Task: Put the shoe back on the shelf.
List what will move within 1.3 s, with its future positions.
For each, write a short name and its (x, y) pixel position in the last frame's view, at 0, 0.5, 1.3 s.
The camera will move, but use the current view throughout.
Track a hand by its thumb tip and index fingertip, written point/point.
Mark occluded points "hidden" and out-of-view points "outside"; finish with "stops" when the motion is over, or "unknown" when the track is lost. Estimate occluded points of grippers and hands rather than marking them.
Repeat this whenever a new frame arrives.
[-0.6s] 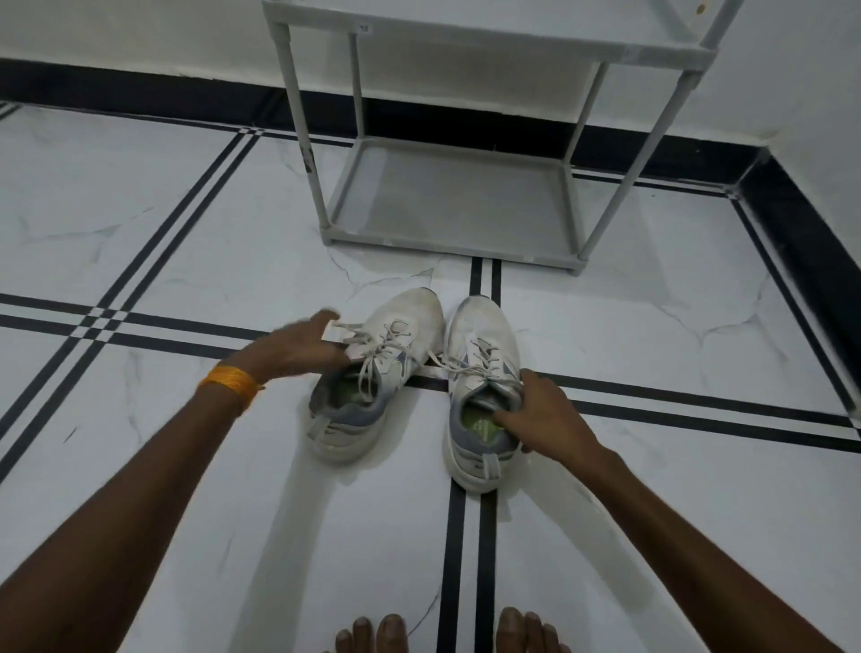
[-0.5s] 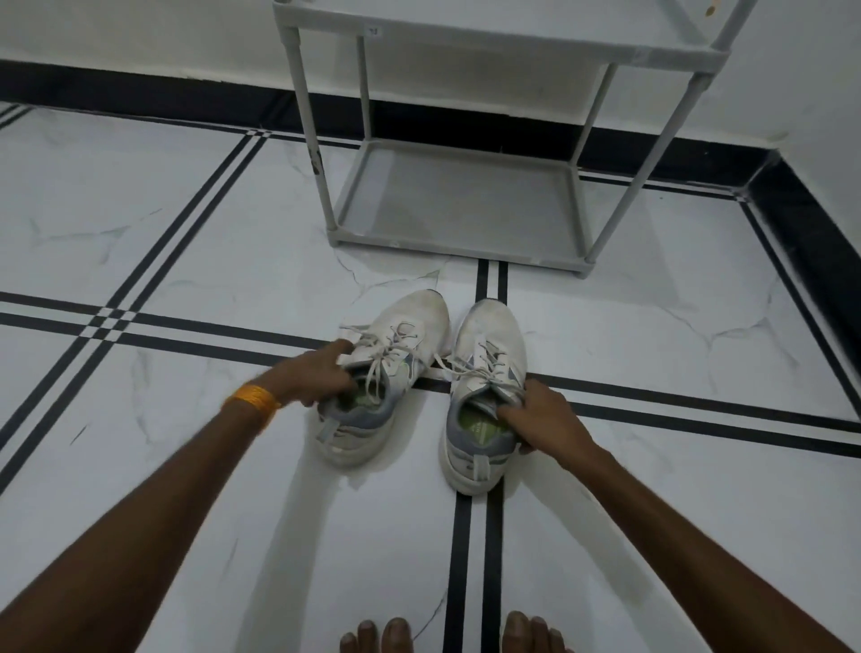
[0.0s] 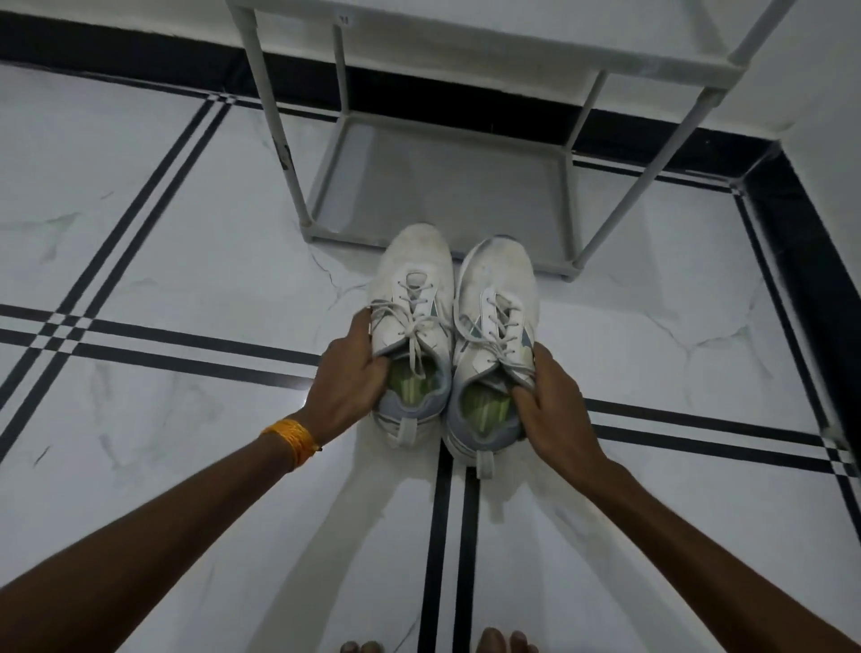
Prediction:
white left sneaker: (412, 330) (464, 30) outside
white right sneaker: (492, 347) (628, 72) outside
left hand: (386, 346)/(385, 308) (420, 77)/(404, 10) outside
right hand: (516, 382)/(512, 355) (718, 91)/(667, 103) outside

